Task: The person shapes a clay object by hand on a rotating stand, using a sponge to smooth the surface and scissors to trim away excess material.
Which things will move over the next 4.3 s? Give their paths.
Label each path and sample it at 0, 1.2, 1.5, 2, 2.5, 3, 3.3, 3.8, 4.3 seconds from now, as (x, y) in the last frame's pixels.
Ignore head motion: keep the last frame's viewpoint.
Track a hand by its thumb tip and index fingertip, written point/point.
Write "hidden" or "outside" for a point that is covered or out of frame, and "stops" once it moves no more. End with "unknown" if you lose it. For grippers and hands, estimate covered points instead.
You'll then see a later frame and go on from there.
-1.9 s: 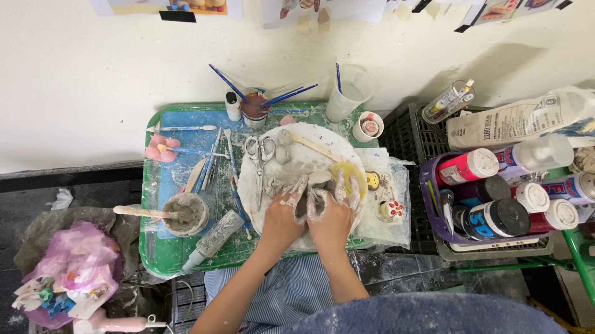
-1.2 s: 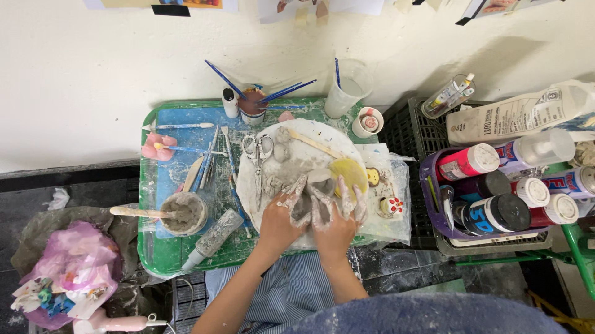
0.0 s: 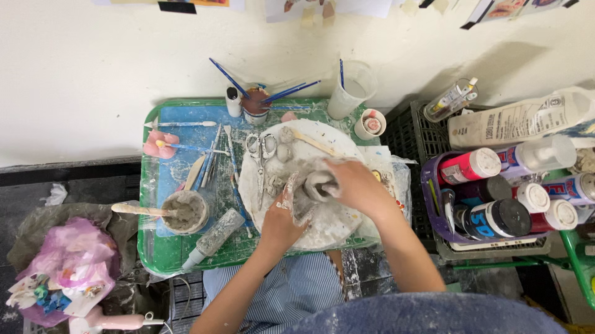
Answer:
left hand: (311, 217)/(291, 178) (306, 228)/(295, 196) (307, 208)/(296, 179) (308, 199)/(298, 190) (304, 212)/(296, 188) (297, 222)/(289, 201) (300, 227)/(291, 205) (294, 233)/(288, 208) (292, 228)/(288, 199)
right hand: (329, 190)/(317, 165) (334, 189)/(319, 170) (328, 187)/(323, 172) (326, 184)/(324, 172) (319, 201)/(319, 180) (323, 189)/(327, 172) (314, 187)/(325, 162) (309, 204)/(314, 191) (332, 211)/(358, 184)

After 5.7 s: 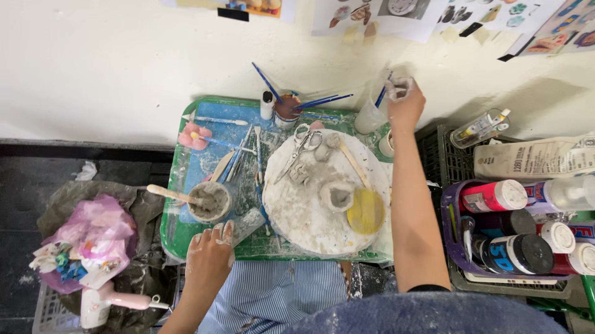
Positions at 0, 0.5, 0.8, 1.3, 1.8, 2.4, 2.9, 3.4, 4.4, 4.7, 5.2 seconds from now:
blue paintbrush: (383, 91) (401, 101) (406, 107) (422, 126) (366, 195) (357, 197) (363, 191) (361, 193) (380, 206) (371, 213) (419, 195)
small clay-smeared spray bottle: (244, 227) (246, 204) (249, 188) stops
left hand: (228, 252)/(226, 221) (248, 214)/(242, 194) (253, 198)/(244, 155) (280, 226)/(270, 202) (322, 218)/(320, 189) (323, 217)/(322, 185) (322, 220)/(319, 187) (322, 220)/(320, 186) (321, 224)/(319, 187) (320, 223)/(318, 187) (322, 225)/(322, 195)
right hand: (386, 85)/(391, 84) (425, 90)/(426, 92) (433, 93)/(437, 94) (475, 137)/(461, 133) (405, 205)/(397, 202) (392, 221)/(384, 215) (399, 214)/(387, 205) (398, 221)/(386, 209) (420, 252)/(405, 241) (401, 257)/(391, 250) (450, 245)/(443, 231)

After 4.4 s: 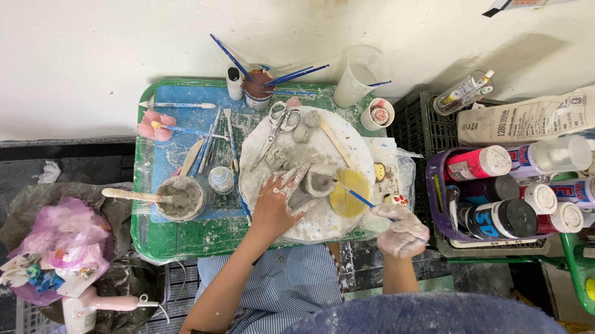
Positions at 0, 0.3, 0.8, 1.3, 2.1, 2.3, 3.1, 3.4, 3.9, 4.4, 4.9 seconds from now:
blue paintbrush: (361, 199) (352, 206) (404, 183) (354, 157) stops
left hand: (304, 213)/(298, 175) (302, 211)/(297, 175) (305, 212)/(302, 182) (315, 204)/(311, 186) (308, 207)/(301, 187) (303, 204)/(304, 187) (290, 206)/(290, 177) (281, 202)/(294, 186) (289, 204)/(296, 189) (288, 210)/(282, 180) (316, 206)/(304, 166)
right hand: (407, 235)/(391, 225) (388, 242)/(377, 234) (437, 225)/(430, 210) (326, 182)/(336, 168) (331, 180)/(335, 173) (326, 185)/(334, 173) (336, 185)/(346, 168) (331, 203)/(330, 189) (323, 205)/(323, 190) (318, 208)/(319, 196) (321, 183)/(331, 164)

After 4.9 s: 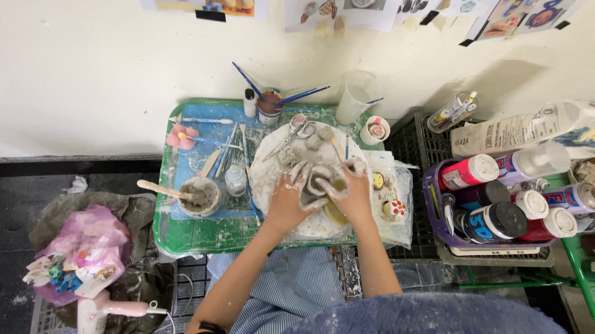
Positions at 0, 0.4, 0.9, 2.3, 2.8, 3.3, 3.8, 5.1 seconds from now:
small gray clay pot: (319, 181) (316, 183) (311, 186) (310, 176) (305, 173) (303, 176) (303, 176) (309, 177)
round yellow sponge: (337, 208) (337, 208) (337, 208) (337, 208) (337, 208) (314, 197) (337, 202) (345, 164)
left hand: (317, 207)/(306, 171) (314, 209)/(298, 172) (299, 210)/(291, 176) (319, 197)/(299, 162) (298, 195)/(289, 169) (295, 219)/(283, 202) (314, 227)/(316, 213) (306, 203)/(302, 172)
right hand: (321, 184)/(329, 167) (315, 189)/(323, 166) (358, 187)/(366, 171) (337, 205)/(336, 190) (312, 215)/(334, 192) (315, 210)/(325, 200) (317, 229)/(326, 195) (323, 193)/(330, 179)

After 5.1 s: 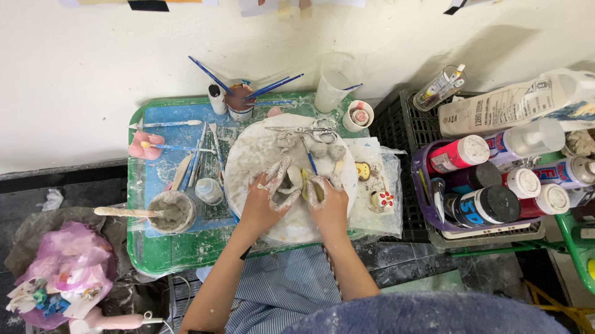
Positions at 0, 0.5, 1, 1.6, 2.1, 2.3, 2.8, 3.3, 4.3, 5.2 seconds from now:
round yellow sponge: (310, 187) (305, 183) (308, 187) (313, 196) (313, 192) (317, 191) (317, 191) (298, 193) (314, 204) (297, 206)
left hand: (289, 206)/(282, 175) (286, 197)/(279, 174) (286, 195)/(276, 172) (267, 207)/(261, 181) (285, 214)/(280, 187) (288, 211)/(283, 188) (288, 209)/(277, 182) (278, 210)/(266, 177) (294, 212)/(268, 174) (285, 224)/(276, 202)
right hand: (305, 197)/(311, 181) (307, 183)/(307, 171) (303, 192)/(314, 179) (302, 199)/(318, 182) (311, 191)/(322, 182) (320, 190)/(325, 186) (321, 194)/(326, 191) (302, 205)/(307, 195) (319, 202)/(321, 195) (311, 217)/(312, 207)

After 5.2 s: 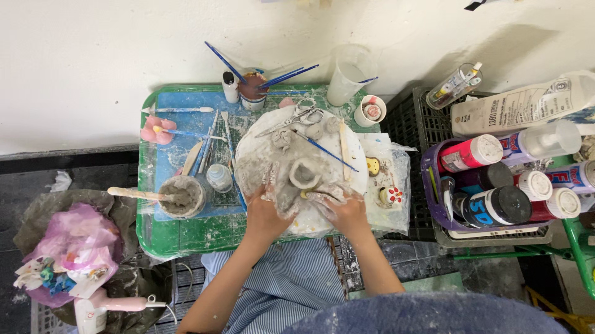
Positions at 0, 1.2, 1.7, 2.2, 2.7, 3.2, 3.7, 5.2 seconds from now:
round yellow sponge: (308, 195) (254, 213) (234, 218) (228, 214) stops
flat wooden modeling tool: (345, 150) (345, 150) (343, 135) (342, 205) (328, 195) (321, 196) (314, 195) (310, 195)
left hand: (296, 212)/(288, 189) (236, 204)/(237, 196) (216, 214)/(210, 204) (246, 219)/(239, 206) (304, 215)/(279, 180) (307, 218)/(286, 190) (311, 219)/(286, 186) (315, 236)/(299, 202)
right hand: (322, 206)/(322, 196) (353, 163)/(360, 151) (345, 139)/(357, 133) (347, 206)/(348, 199) (350, 203)/(354, 194) (343, 205)/(346, 196) (336, 211)/(338, 199) (326, 218)/(332, 202)

